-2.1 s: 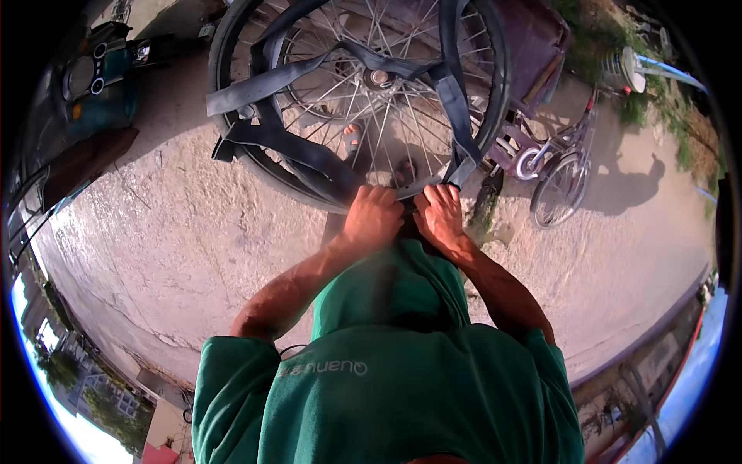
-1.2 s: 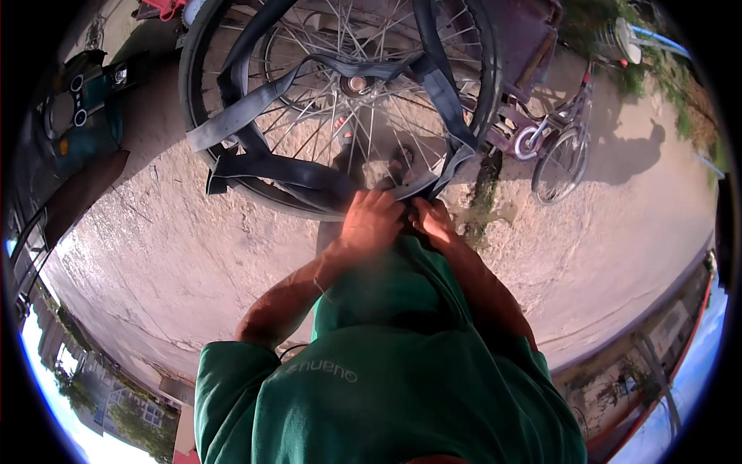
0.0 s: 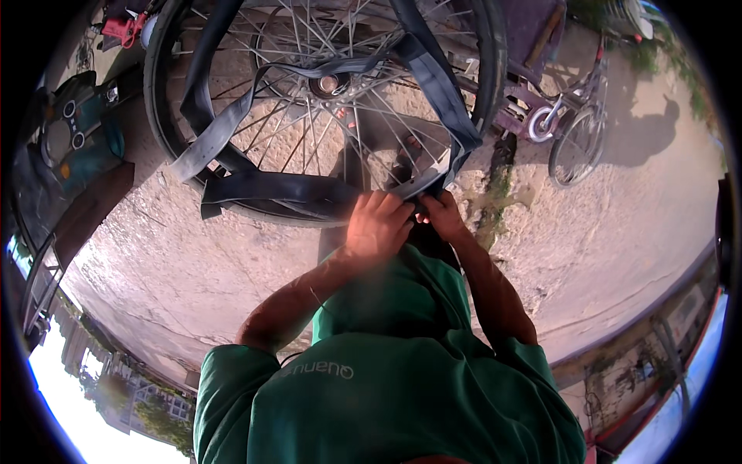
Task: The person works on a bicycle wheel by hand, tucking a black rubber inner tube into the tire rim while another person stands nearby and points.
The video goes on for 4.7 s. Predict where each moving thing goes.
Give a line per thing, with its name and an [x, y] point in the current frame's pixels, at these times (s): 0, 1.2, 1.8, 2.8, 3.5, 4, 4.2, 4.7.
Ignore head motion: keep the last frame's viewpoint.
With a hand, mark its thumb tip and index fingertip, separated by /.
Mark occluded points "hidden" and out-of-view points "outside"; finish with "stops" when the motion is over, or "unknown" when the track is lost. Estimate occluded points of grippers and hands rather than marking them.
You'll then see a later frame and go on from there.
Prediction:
spoked bicycle wheel with tire: [328, 84] [313, 102] [308, 103] [326, 66] [335, 64] [326, 63] [323, 68] [318, 65]
black rubber inner tube: [290, 190] [291, 200] [297, 201] [305, 166] [299, 156] [273, 161] [262, 174] [270, 172]
narrow dark rubber rim strip: [325, 68] [313, 88] [309, 88] [347, 51] [329, 46] [341, 47] stops
left hand: [406, 229]/[411, 206] [408, 228]/[411, 209] [414, 224]/[418, 203] [412, 169]/[406, 163] [403, 174]/[400, 165] [380, 173]/[377, 168] [334, 182]/[333, 166] [328, 213]/[329, 203]
right hand: [420, 192]/[414, 201] [424, 198]/[434, 213] [425, 194]/[421, 201] [422, 164]/[418, 167] [410, 190]/[414, 193] [387, 193]/[390, 207] [391, 199]/[394, 213] [433, 157]/[449, 148]

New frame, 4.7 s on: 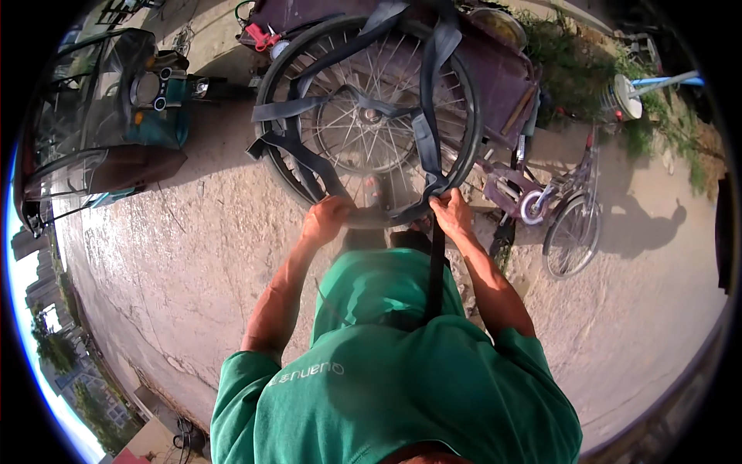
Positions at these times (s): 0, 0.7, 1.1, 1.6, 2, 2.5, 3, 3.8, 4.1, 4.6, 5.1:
black rubber inner tube: [319, 168] [404, 166] [389, 175] [454, 174] [443, 176] [445, 178] [436, 185] [433, 193] stops
narrow dark rubber rim strip: [383, 108] [395, 113] [391, 108] [396, 115] [392, 114] [399, 118] [395, 119] [397, 124] stops
left hand: [347, 210]/[349, 207] [349, 211]/[346, 197] [325, 182]/[329, 183] [330, 184]/[331, 187] [317, 195]/[319, 190] [335, 233]/[337, 211] [324, 238]/[326, 219] [321, 238]/[321, 231] [325, 236]/[323, 232] [324, 232]/[320, 232] [327, 228]/[327, 219]
right hand: [431, 199]/[445, 197] [418, 177]/[422, 179] [409, 162]/[412, 157] [524, 115]/[506, 112] [374, 218]/[378, 209] [369, 233]/[372, 220] [357, 244]/[361, 235] [361, 222]/[354, 215] [363, 222]/[356, 211] [367, 224]/[371, 217] [360, 239]/[362, 221]

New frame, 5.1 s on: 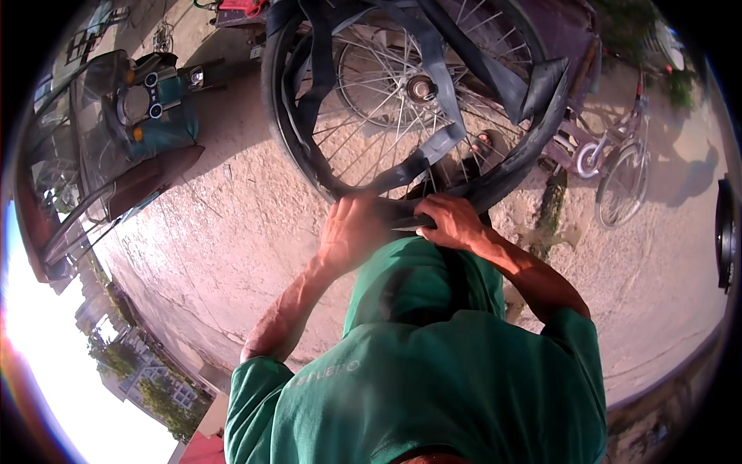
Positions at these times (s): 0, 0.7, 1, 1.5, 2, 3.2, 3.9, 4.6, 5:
black rubber inner tube: [507, 174] [507, 173] [506, 170] [504, 174] [502, 169] [516, 156] [525, 148] [524, 139] [520, 159]
left hand: [383, 231]/[381, 221] [389, 231]/[386, 221] [385, 231]/[385, 223] [379, 225]/[389, 213] [378, 202]/[380, 191] [408, 237]/[409, 218] [422, 209]/[408, 205] [430, 229]/[419, 222] [407, 241]/[407, 221]
right hand: [421, 232]/[420, 211] [419, 232]/[417, 219] [420, 233]/[416, 222] [415, 230]/[393, 216] [413, 232]/[389, 218] [452, 225]/[452, 209] [448, 226]/[438, 210] [481, 211]/[475, 194] [467, 232]/[461, 217]

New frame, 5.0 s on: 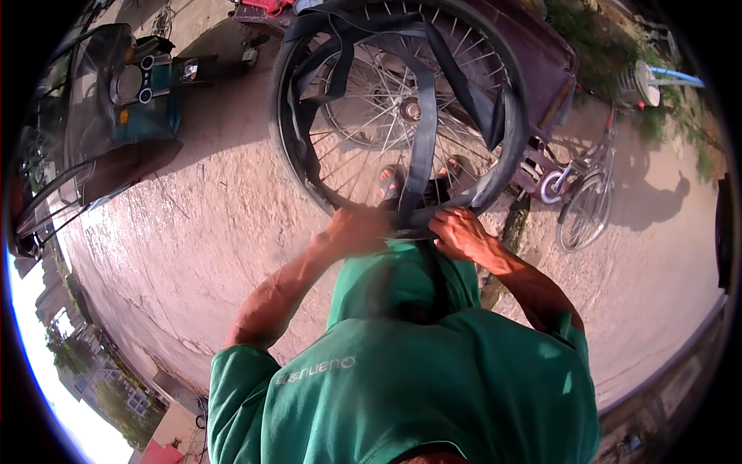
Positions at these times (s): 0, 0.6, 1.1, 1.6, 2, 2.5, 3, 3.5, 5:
black rubber inner tube: [493, 180] [494, 173] [489, 195] [477, 189] [482, 184] [476, 176] [494, 127] [497, 164] [496, 166]
narrow dark rubber rim strip: [427, 122] [422, 117] [482, 161] [429, 108] [410, 176] [399, 167] [432, 148] [427, 118] [422, 112]
left hand: [384, 247]/[385, 229] [378, 246]/[381, 229] [385, 245]/[386, 227] [381, 242]/[382, 226] [387, 241]/[385, 225] [389, 239]/[391, 224] [388, 236]/[390, 220] [387, 239]/[390, 222] [394, 221]/[393, 217]
right hand: [439, 244]/[435, 229] [403, 151]/[425, 149] [511, 212]/[501, 220] [421, 124]/[431, 114] [443, 226]/[441, 209] [413, 164]/[424, 190] [565, 45]/[560, 48] [452, 210]/[451, 197] [428, 237]/[418, 224]

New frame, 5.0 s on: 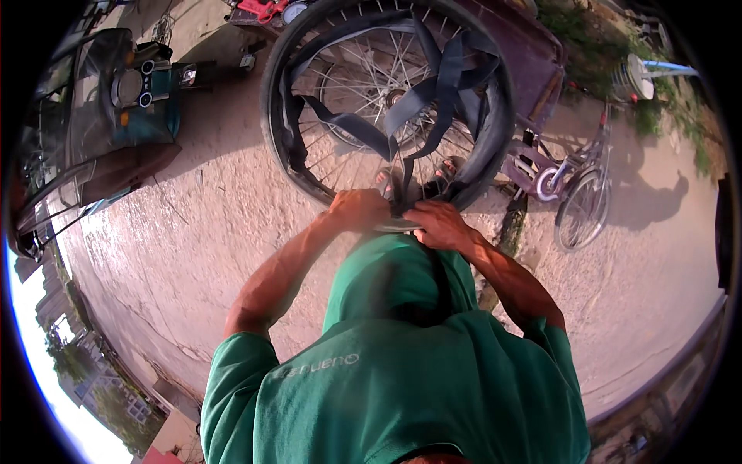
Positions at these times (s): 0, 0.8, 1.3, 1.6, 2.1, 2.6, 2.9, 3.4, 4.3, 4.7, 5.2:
spoked bicycle wheel with tire: [397, 101] [396, 102] [395, 101] [392, 103] [394, 101] [396, 101] [399, 101] [402, 102] [403, 104] [407, 106] [420, 97]
black rubber inner tube: [485, 157] [483, 156] [482, 157] [481, 157] [477, 159] [471, 163] [474, 159] [469, 175] [468, 202] [463, 196] [518, 132]
narrow dark rubber rim strip: [408, 107] [410, 107] [408, 106] [407, 108] [415, 108] [409, 108] [405, 108] [391, 92] [412, 62] stops
left hand: [383, 215]/[383, 211] [378, 240]/[381, 224] [379, 240]/[382, 225] [371, 236]/[373, 223] [370, 239]/[372, 220] [391, 236]/[390, 218] [380, 237]/[378, 221] [388, 224]/[389, 209] [383, 229]/[387, 216] [382, 226]/[386, 215] [400, 222]/[404, 211]
right hand: [419, 231]/[408, 218] [418, 231]/[405, 202] [437, 224]/[420, 199] [430, 229]/[418, 213] [424, 227]/[417, 220] [406, 226]/[396, 207] [428, 218]/[416, 192] [415, 226]/[412, 210] [465, 196]/[475, 184] [467, 176]/[473, 168] [556, 113]/[551, 107]

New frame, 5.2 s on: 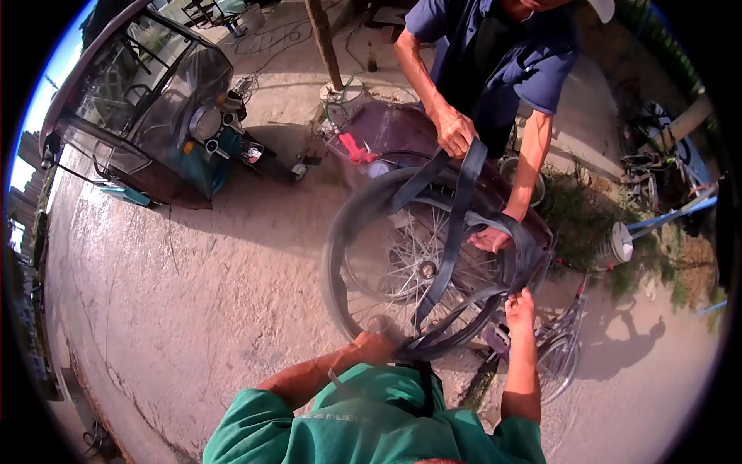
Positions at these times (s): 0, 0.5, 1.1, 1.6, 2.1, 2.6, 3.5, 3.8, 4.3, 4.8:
black rubber inner tube: [493, 304] [474, 286] [474, 291] [473, 319] [478, 313] [471, 305] [467, 314] [470, 311] stops
right hand: [524, 289]/[522, 285] [454, 296]/[470, 295] [459, 299]/[466, 295] [513, 287]/[501, 286] [513, 289]/[517, 288] [491, 292]/[493, 290] [415, 347]/[411, 341] [412, 342]/[409, 341] [433, 348]/[434, 346] [426, 340]/[425, 335]

